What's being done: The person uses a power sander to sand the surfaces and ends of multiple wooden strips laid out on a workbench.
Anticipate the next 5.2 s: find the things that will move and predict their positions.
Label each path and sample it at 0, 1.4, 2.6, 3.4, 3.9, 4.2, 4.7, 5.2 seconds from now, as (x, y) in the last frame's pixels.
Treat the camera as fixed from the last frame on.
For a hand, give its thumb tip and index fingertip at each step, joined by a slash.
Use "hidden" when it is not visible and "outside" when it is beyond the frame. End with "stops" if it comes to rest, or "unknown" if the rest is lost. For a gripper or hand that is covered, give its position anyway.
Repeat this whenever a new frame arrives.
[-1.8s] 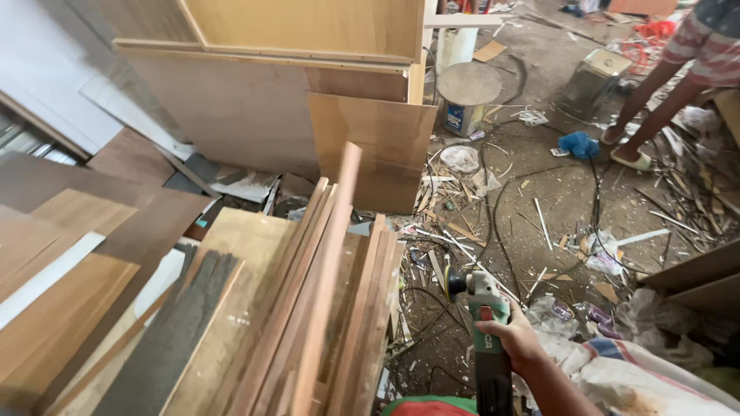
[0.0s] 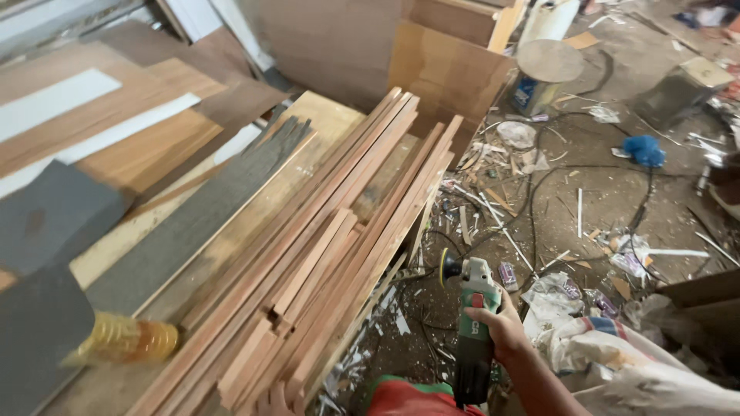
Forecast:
green and silver angle grinder with sanding disc: (475, 318) outside outside (370, 326) (438, 220) (440, 211) (382, 288) (463, 168)
long reddish wooden strip: (372, 257) (308, 333) (321, 307) (375, 270) (390, 260) (385, 263) (397, 254) (393, 250)
left hand: (303, 391)/(290, 394) outside outside outside outside outside outside (351, 321)/(311, 329)
right hand: (469, 313)/(479, 288) outside outside (388, 347)/(365, 314) (444, 236)/(424, 204) (436, 224)/(428, 196) (406, 295)/(370, 274) (466, 184)/(456, 154)

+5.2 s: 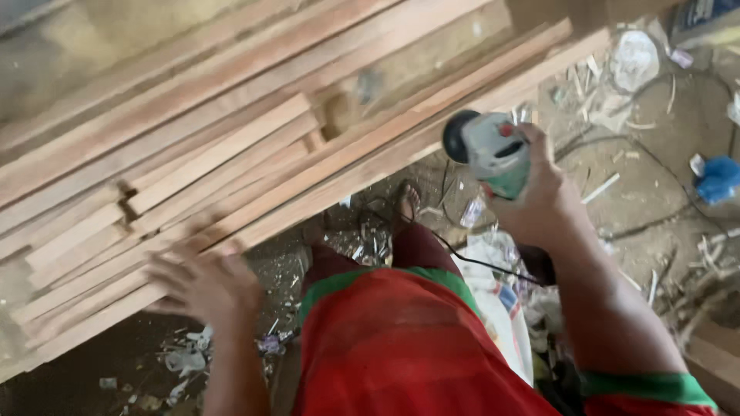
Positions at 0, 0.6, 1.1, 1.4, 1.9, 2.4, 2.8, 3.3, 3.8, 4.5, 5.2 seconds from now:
green and silver angle grinder with sanding disc: (503, 165) (485, 159) (494, 161) (646, 98) (593, 106) (590, 107) (522, 137) (715, 86) (671, 154) (649, 175) (675, 167)
long reddish wooden strip: (341, 181) (352, 177) (345, 181) (355, 177) (340, 180) (344, 182) (347, 178) (340, 182) (331, 178) (329, 162) (352, 170)
left hand: (233, 250)/(170, 242) (293, 204)/(229, 200) (298, 203)/(233, 198) (309, 205)/(230, 201) (298, 204)/(229, 201) (301, 198)/(228, 199) (305, 194)/(230, 198) (315, 211)/(283, 186) (312, 209)/(288, 199) (295, 207)/(287, 177) (320, 200)/(316, 178)
right hand: (483, 193)/(514, 132) (483, 194)/(485, 123) (493, 196)/(501, 124) (628, 127)/(657, 62) (605, 135)/(604, 70) (586, 135)/(595, 82) (545, 163)/(523, 113) (693, 100)/outside (648, 162)/(699, 116) (627, 182)/(680, 139) (655, 173)/(711, 135)

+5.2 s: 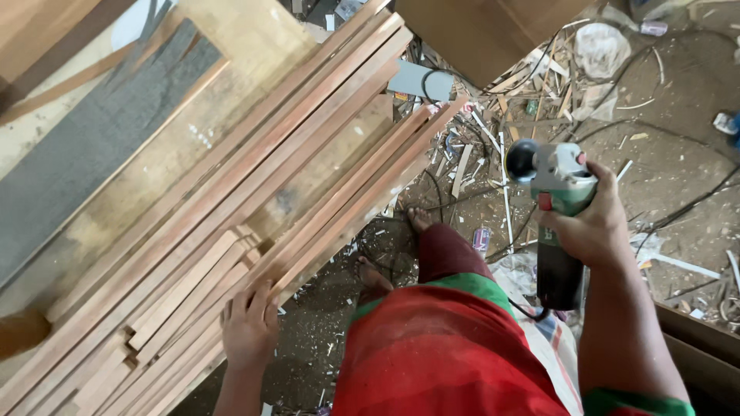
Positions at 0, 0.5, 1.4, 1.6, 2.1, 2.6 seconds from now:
green and silver angle grinder with sanding disc: (562, 202) (554, 131) (519, 127) (520, 121) (520, 114) (516, 113)
long reddish wooden strip: (298, 267) (358, 206) (378, 180) stops
left hand: (273, 303)/(268, 283) (394, 188)/(376, 173) (402, 174)/(380, 166) stops
right hand: (541, 214)/(587, 163) (544, 141)/(530, 114) (526, 144)/(493, 105) (530, 136)/(494, 100) (527, 127)/(492, 93) (525, 130)/(489, 97)

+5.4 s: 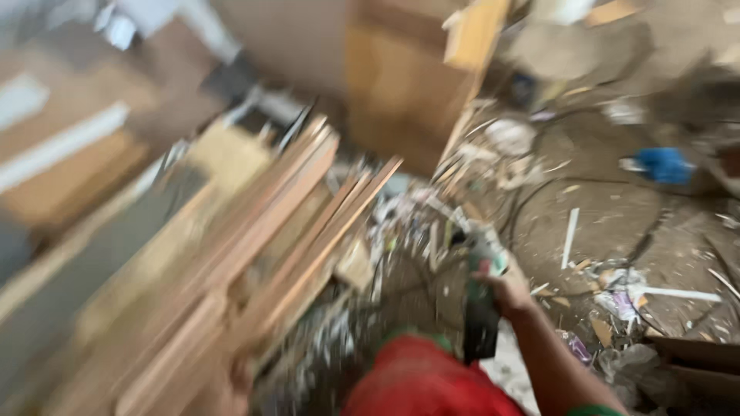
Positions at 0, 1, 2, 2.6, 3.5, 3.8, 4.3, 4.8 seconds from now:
green and silver angle grinder with sanding disc: (482, 283) (460, 299) (417, 400) outside outside outside outside outside
long reddish wooden strip: (283, 303) (268, 334) (258, 354) (214, 384) outside outside outside outside
left hand: (240, 326)/(224, 333) (247, 377)/(217, 365) (240, 391)/(212, 368) outside outside outside stops
right hand: (474, 278)/(487, 250) (443, 301)/(456, 278) (394, 403)/(413, 372) outside outside outside outside outside

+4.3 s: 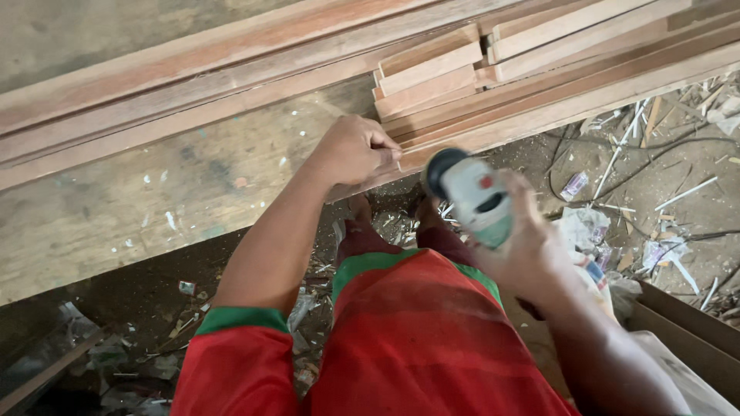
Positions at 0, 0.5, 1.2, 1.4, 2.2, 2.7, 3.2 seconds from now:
green and silver angle grinder with sanding disc: (483, 210) (456, 215) (620, 169) (525, 192) outside (618, 150) outside
long reddish wooden strip: (613, 95) (622, 90) (655, 80) (675, 77) (655, 82) (660, 76) (592, 100)
left hand: (395, 157)/(402, 153) (396, 160)/(403, 154) (396, 157)/(395, 154) (395, 160)/(395, 155) (390, 162)/(381, 157) (376, 155)/(371, 159) (354, 167)/(350, 172)
right hand: (467, 245)/(493, 176) (455, 256)/(470, 184) (593, 177)/(647, 136) (513, 221)/(533, 157) outside (637, 188)/(630, 114) outside

